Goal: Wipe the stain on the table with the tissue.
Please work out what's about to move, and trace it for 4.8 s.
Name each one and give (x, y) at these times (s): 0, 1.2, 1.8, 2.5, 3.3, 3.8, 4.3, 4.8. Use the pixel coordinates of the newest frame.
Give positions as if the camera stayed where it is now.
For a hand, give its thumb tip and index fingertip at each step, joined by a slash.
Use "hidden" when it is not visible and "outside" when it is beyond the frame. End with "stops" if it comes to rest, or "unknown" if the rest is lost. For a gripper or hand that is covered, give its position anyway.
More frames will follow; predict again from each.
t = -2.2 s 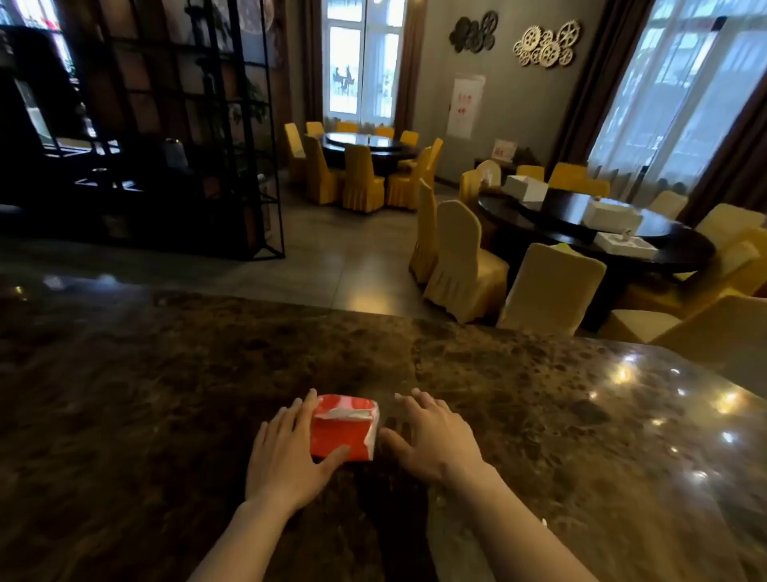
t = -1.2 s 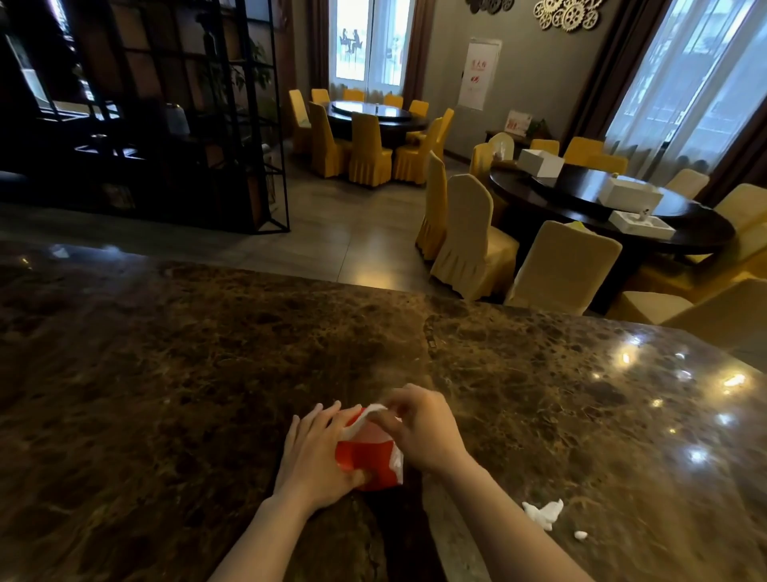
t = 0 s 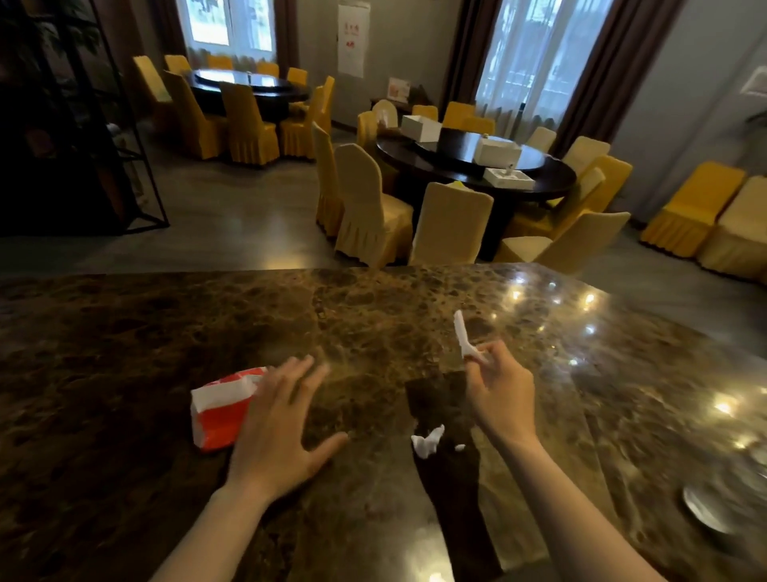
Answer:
white paper tissue: (466, 338) (432, 435) (443, 431) (436, 432) (473, 415) (439, 441) (478, 414) (496, 410)
left hand: (349, 435)/(324, 361) (379, 496)/(337, 407) stops
right hand: (471, 361)/(471, 359) (391, 473)/(382, 430) (441, 459)/(426, 441) (438, 461)/(431, 464) (484, 442)/(469, 432) (451, 464)/(439, 460) (484, 437)/(471, 421) (500, 436)/(495, 434)

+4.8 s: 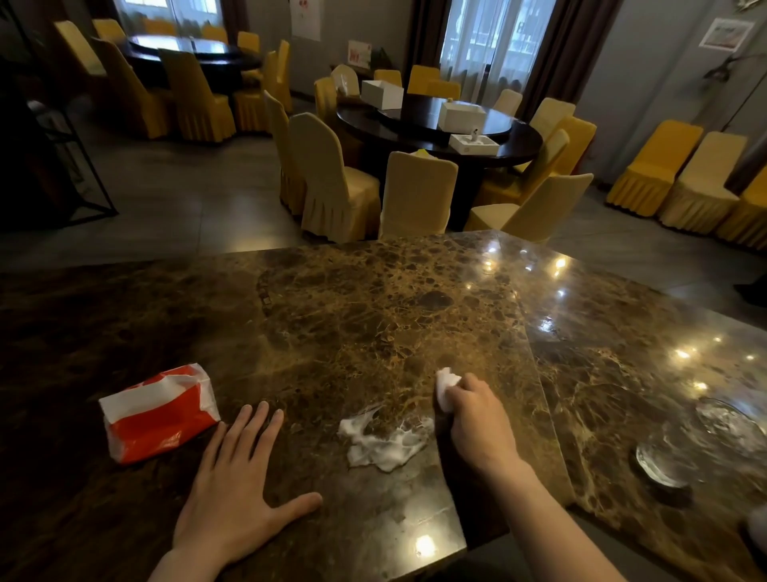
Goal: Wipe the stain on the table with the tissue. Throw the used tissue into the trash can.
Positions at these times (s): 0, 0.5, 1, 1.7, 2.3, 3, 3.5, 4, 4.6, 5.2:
white paper tissue: (447, 388) (419, 403) (414, 409) (442, 405) (442, 408) (470, 400) (417, 421) (420, 444) outside hidden
left hand: (321, 491)/(277, 401) (322, 490)/(277, 399) (321, 491)/(277, 400) (321, 491)/(279, 402) (321, 492)/(278, 402) (321, 492)/(279, 401) (320, 491)/(276, 401) (311, 494)/(281, 409) (188, 558)/(152, 467) (185, 560)/(143, 478)
right hand: (454, 413)/(448, 412) (418, 413)/(414, 411) (421, 435)/(415, 435) (444, 441)/(430, 431) (446, 435)/(433, 419) (480, 427)/(470, 419) (426, 453)/(412, 446) (422, 453)/(402, 435) outside outside

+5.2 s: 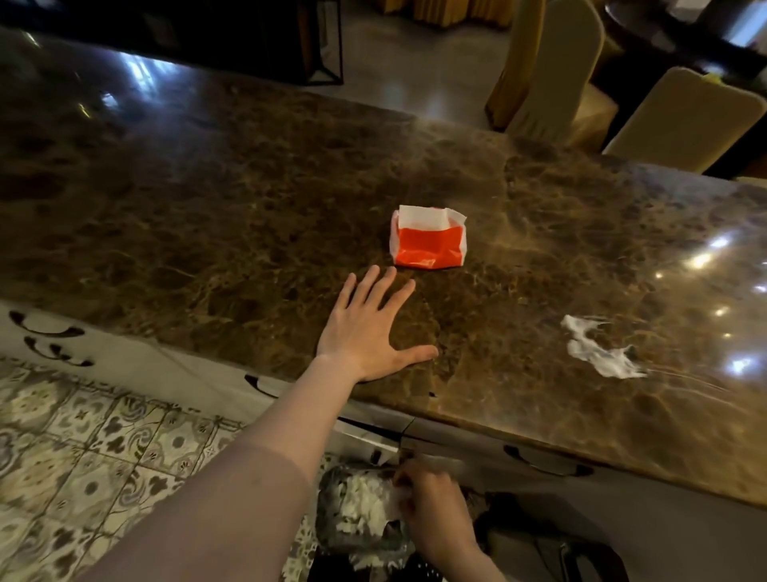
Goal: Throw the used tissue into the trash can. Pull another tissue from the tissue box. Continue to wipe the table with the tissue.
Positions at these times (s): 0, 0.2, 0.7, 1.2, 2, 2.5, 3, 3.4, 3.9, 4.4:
white paper tissue: (424, 218) (424, 218) (424, 218) (424, 218) (422, 224) (453, 201) (493, 183) (551, 155) (713, 281) (594, 322)
left hand: (436, 345)/(410, 278) (435, 344)/(410, 278) (439, 345)/(411, 277) (440, 343)/(416, 269) (461, 296)/(431, 239) (452, 303)/(421, 295) (464, 298)/(432, 281) (467, 285)/(434, 242) (525, 329)/(499, 275) (511, 355)/(476, 303)
right hand: (409, 499)/(390, 482) (391, 506)/(378, 481) (458, 302)/(461, 307) (430, 208)/(434, 187) (432, 213)/(433, 211) (484, 168)/(480, 169) (560, 156)/(554, 157) (648, 115)/(637, 122) (765, 268)/(756, 273) (582, 330)/(589, 299)

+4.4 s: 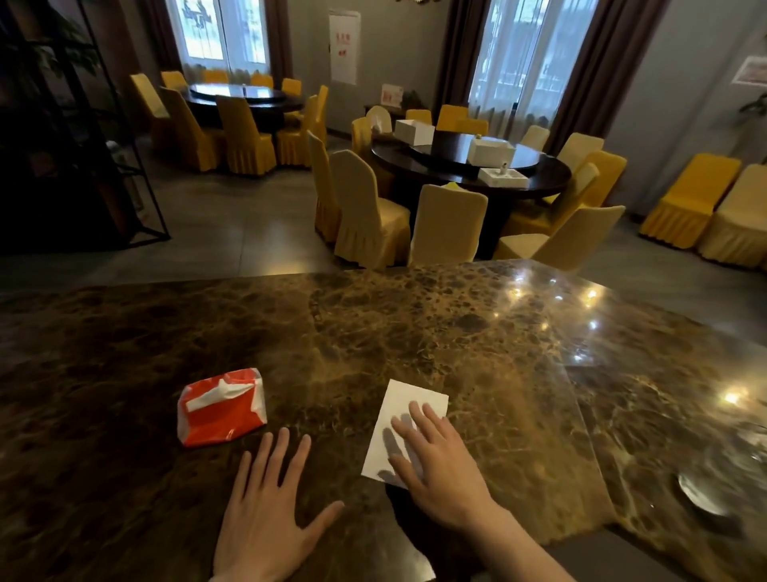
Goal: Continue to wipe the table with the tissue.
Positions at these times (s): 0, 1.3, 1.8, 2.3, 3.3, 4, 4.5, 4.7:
white paper tissue: (404, 432) (396, 445) (404, 442) (506, 428) (427, 458) (422, 458) (461, 445) (394, 464)
left hand: (345, 503)/(307, 454) (344, 503)/(304, 423) stops
right hand: (390, 450)/(392, 414) (378, 474)/(372, 430) (380, 475)/(380, 429) (515, 441)/(503, 429) (430, 485)/(417, 479) (420, 484)/(405, 473) (457, 473)/(444, 451) (390, 503)/(377, 486)

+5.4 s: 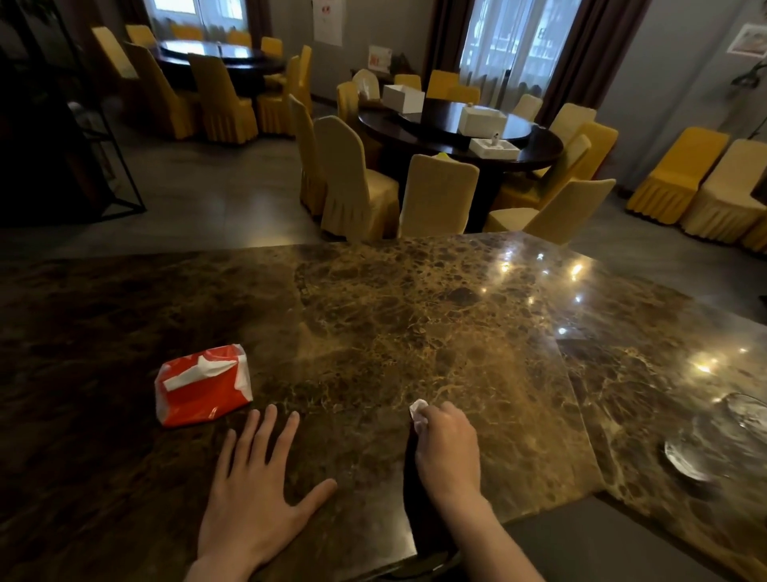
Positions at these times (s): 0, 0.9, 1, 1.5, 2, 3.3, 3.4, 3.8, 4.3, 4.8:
white paper tissue: (419, 413) (412, 412) (474, 401) (366, 445) (343, 462) (379, 409) (421, 391) (366, 457) (435, 457) (411, 492)
left hand: (334, 480)/(293, 406) (346, 502)/(288, 404) (343, 503)/(286, 404) (345, 499)/(291, 404) (342, 500)/(291, 407) (344, 499)/(292, 405) (344, 499)/(292, 404) (340, 500)/(290, 407) (339, 499)/(290, 407) (329, 495)/(292, 416)
right hand: (423, 421)/(414, 421) (408, 417)/(408, 425) (472, 403)/(469, 414) (372, 452)/(364, 449) (348, 475)/(337, 467) (392, 424)/(380, 419) (436, 405)/(426, 380) (376, 474)/(358, 453) (447, 462)/(433, 457) (408, 497)/(405, 477)

